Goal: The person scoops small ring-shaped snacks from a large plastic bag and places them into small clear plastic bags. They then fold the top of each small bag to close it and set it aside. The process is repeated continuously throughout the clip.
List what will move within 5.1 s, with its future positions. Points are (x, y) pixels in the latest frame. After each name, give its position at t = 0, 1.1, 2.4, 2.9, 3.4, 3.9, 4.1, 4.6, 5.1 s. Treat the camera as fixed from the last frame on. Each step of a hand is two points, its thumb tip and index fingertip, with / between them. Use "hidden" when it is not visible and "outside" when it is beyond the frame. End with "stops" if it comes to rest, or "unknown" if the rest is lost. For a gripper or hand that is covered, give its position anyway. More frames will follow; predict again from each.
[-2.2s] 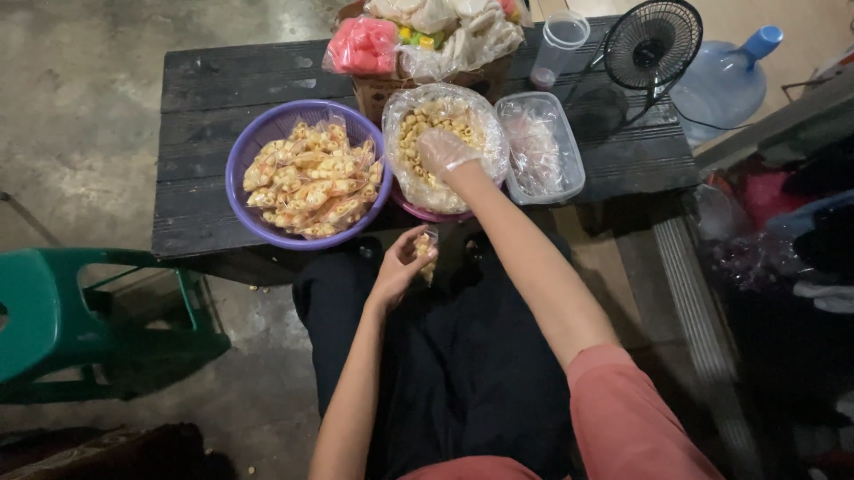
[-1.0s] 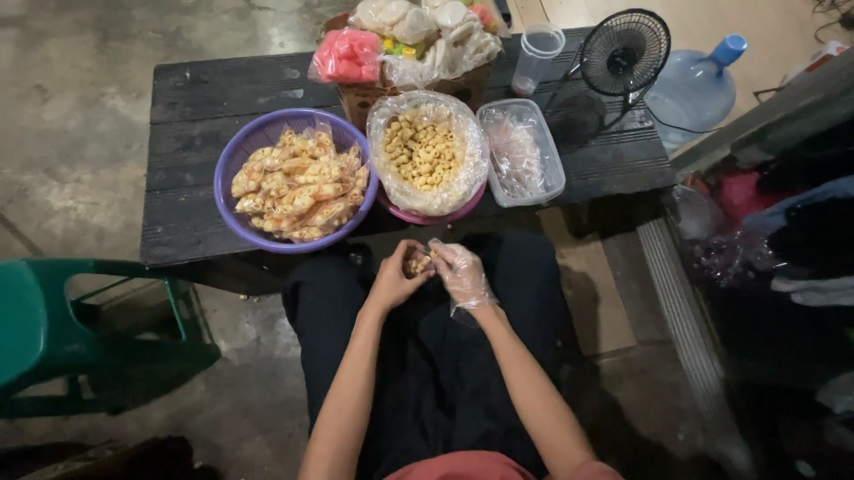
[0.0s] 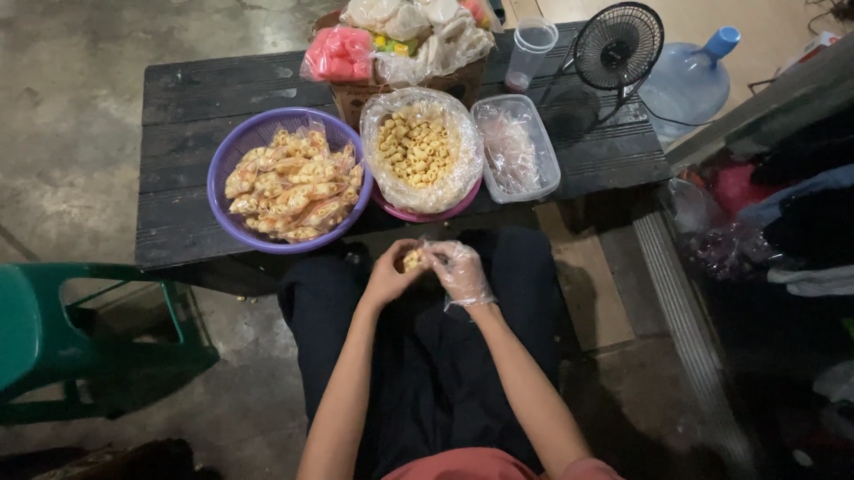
small clear bag of snacks: (414, 259) (412, 259) (417, 263) (418, 256) (351, 189) (337, 129) (337, 138) stops
left hand: (430, 267)/(420, 242) (431, 269)/(426, 252) (414, 239)/(424, 243) (406, 241)/(420, 239) (335, 183)/(333, 190) (350, 144)/(339, 145) (361, 148)/(336, 143) (436, 255)/(432, 248) (432, 263)/(427, 266)
right hand: (426, 257)/(426, 250) (425, 254)/(424, 242) (430, 245)/(437, 231) (437, 243)/(437, 238) (439, 238)/(438, 235) (440, 239)/(437, 236) (439, 239)/(436, 236) (462, 224)/(455, 221) (506, 161)/(512, 167)

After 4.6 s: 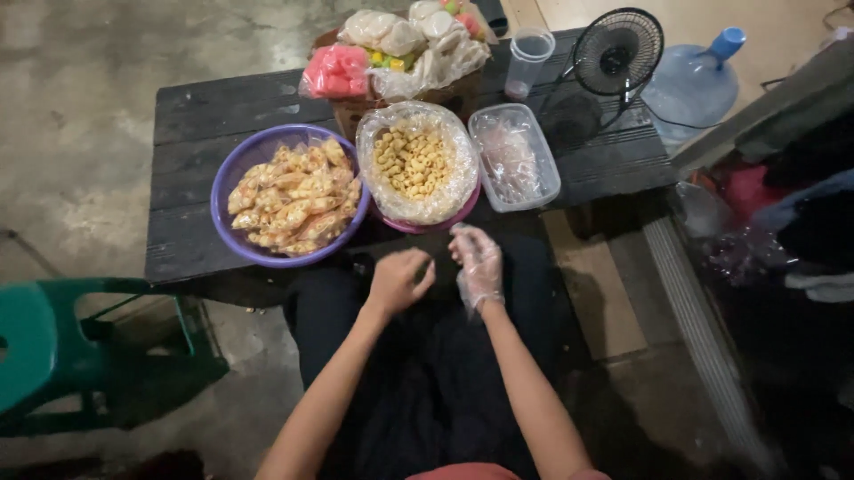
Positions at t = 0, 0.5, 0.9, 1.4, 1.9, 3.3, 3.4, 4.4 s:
small clear plastic bag: hidden hidden (525, 171) (402, 283) (400, 280) (424, 266) (426, 266) (421, 273)
left hand: (434, 267)/(430, 260) (431, 275)/(427, 278) (430, 276)/(428, 277) (342, 263)/(404, 242) (381, 257)/(416, 270) (407, 268)/(404, 263) (410, 270)/(403, 262) (401, 269)/(402, 267)
right hand: (460, 236)/(453, 233) (506, 171)/(512, 176) (508, 142)/(531, 160) (428, 278)/(407, 273) (406, 293)/(404, 272) (440, 265)/(438, 264) (444, 264)/(441, 263) (442, 264)/(454, 253)

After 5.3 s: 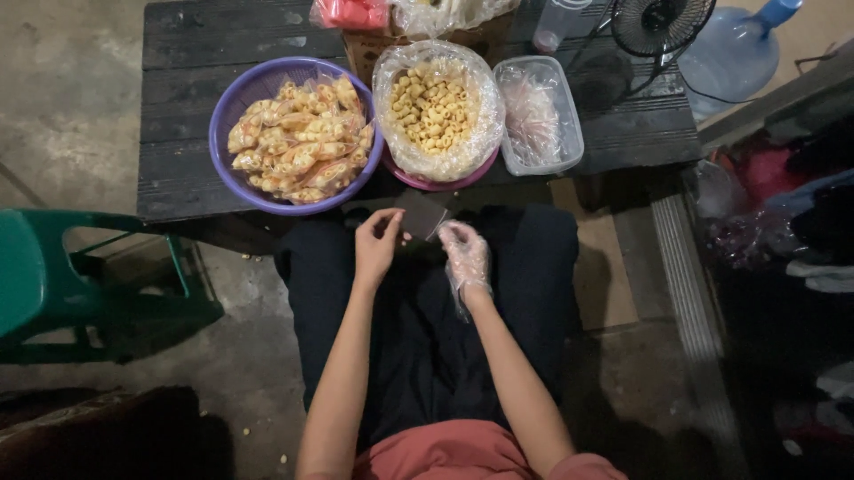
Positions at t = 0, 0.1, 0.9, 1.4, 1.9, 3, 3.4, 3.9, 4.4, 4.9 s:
small clear plastic bag: (423, 215) (425, 218) (423, 250) (419, 252) (419, 255) (422, 262) (418, 247) (407, 242) (403, 235) (400, 223)
left hand: (400, 217)/(405, 214) (404, 219)/(407, 215) (433, 230)/(446, 255) (425, 224)/(442, 256) (422, 230)/(432, 265) (430, 240)/(437, 263) (412, 220)/(433, 231) (403, 212)/(419, 215) (393, 206)/(412, 206) (417, 223)/(406, 200)
right hand: (439, 230)/(446, 224) (440, 231)/(445, 225) (424, 249)/(429, 245) (417, 252)/(421, 241) (420, 255)/(422, 251) (416, 270)/(421, 261) (437, 222)/(433, 212) (433, 127)/(434, 122) (426, 130)/(432, 118) (423, 124)/(432, 115)

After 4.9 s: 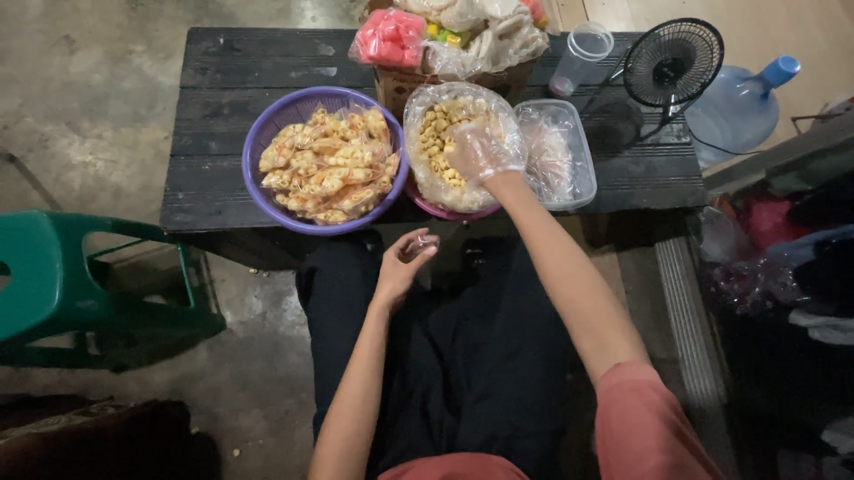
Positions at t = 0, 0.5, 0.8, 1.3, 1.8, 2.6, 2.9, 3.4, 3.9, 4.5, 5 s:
small clear plastic bag: (420, 249) (431, 255) (433, 265) (433, 268) (436, 268) (445, 246) (445, 249) (448, 247) (448, 255) (448, 256) (454, 258)
handful of ring-shaped snacks: (456, 149) (461, 242) (454, 263) (448, 263) (441, 269) (432, 253) (430, 257) (436, 253) (439, 252) (443, 252) (443, 260)
left hand: (438, 250)/(427, 227) (452, 268)/(439, 236) (452, 281)/(448, 251) (454, 284)/(450, 254) (456, 283)/(452, 252) (444, 259)/(431, 239) (447, 264)/(437, 241) (444, 262)/(434, 246) (440, 252)/(442, 248) (444, 257)/(444, 248) (454, 265)/(452, 260)
right hand: (448, 156)/(456, 148) (454, 250)/(457, 235) (448, 271)/(450, 250) (448, 270)/(446, 258) (445, 269)/(448, 244) (461, 251)/(462, 247) (461, 252)/(464, 251) (459, 252)/(466, 246) (446, 262)/(451, 257) (447, 262)/(451, 256) (453, 260)/(459, 262)

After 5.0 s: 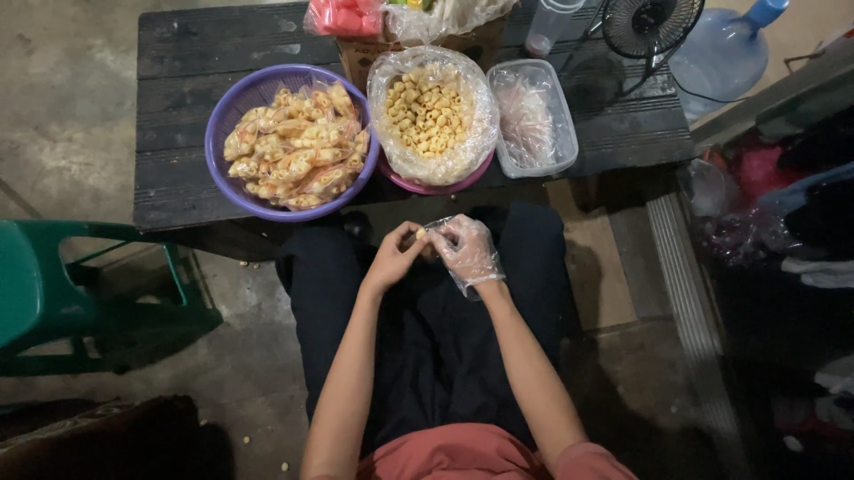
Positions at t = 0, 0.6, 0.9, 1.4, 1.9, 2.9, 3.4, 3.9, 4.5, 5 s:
small clear plastic bag: (432, 233) (435, 250) (434, 253) (417, 264) (399, 247) (407, 231) (421, 243) (421, 241) (425, 231) (426, 222)
handful of ring-shaped snacks: (422, 236) (433, 265) (432, 269) (415, 278) (399, 259) hidden hidden hidden hidden hidden
handful of ring-shaped snacks: hidden hidden hidden hidden hidden (432, 127) (435, 238) (437, 233) (418, 235) (414, 219)
left hand: (433, 240)/(432, 235) (433, 245)/(434, 252) (436, 260)/(436, 256) (423, 231)/(438, 250) (370, 206)/(425, 210) (430, 240)/(415, 209) (440, 256)/(432, 225) (439, 256)/(432, 224) (436, 240)/(414, 203) (420, 230)/(413, 215)
right hand: (430, 235)/(437, 236) (433, 233)/(446, 240) (432, 231)/(444, 236) (422, 243)/(423, 245) (419, 119)/(414, 102) (420, 132)/(421, 129) (430, 239)/(425, 229) (437, 231)/(430, 221) (433, 228)/(438, 227) (428, 233)/(430, 225)

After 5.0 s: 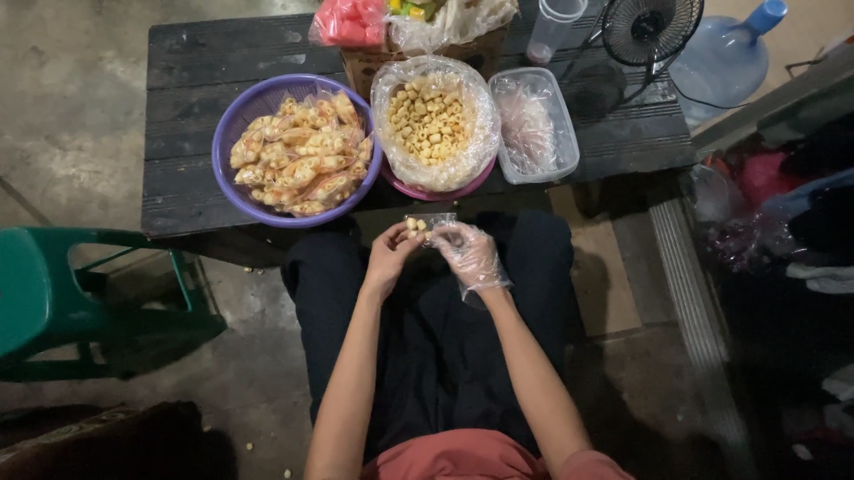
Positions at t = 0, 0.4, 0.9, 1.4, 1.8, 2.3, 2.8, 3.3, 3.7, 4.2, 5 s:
small clear plastic bag: (428, 228) (427, 234) (423, 256) (419, 249) (414, 249) (411, 244) (422, 255) (427, 253) (427, 248) stops
handful of ring-shaped snacks: hidden hidden hidden hidden hidden (426, 121) (437, 223) (441, 227) (446, 223) (444, 230) (438, 236)
left hand: (423, 236)/(415, 221) (425, 233)/(421, 225) (400, 220)/(423, 251) (404, 219)/(436, 224) (404, 221)/(429, 222) (402, 218)/(425, 220) (430, 246)/(435, 228) (432, 243)/(437, 231) (428, 239)/(434, 228) stops
right hand: (430, 239)/(431, 231) (435, 240)/(434, 233) (437, 243)/(439, 240) (433, 168)/(438, 165) (432, 137)/(433, 138) (420, 122)/(415, 111) (429, 228)/(433, 215) (435, 232)/(438, 214) (447, 223)/(450, 208) (440, 228)/(439, 218) (447, 237)/(426, 212)

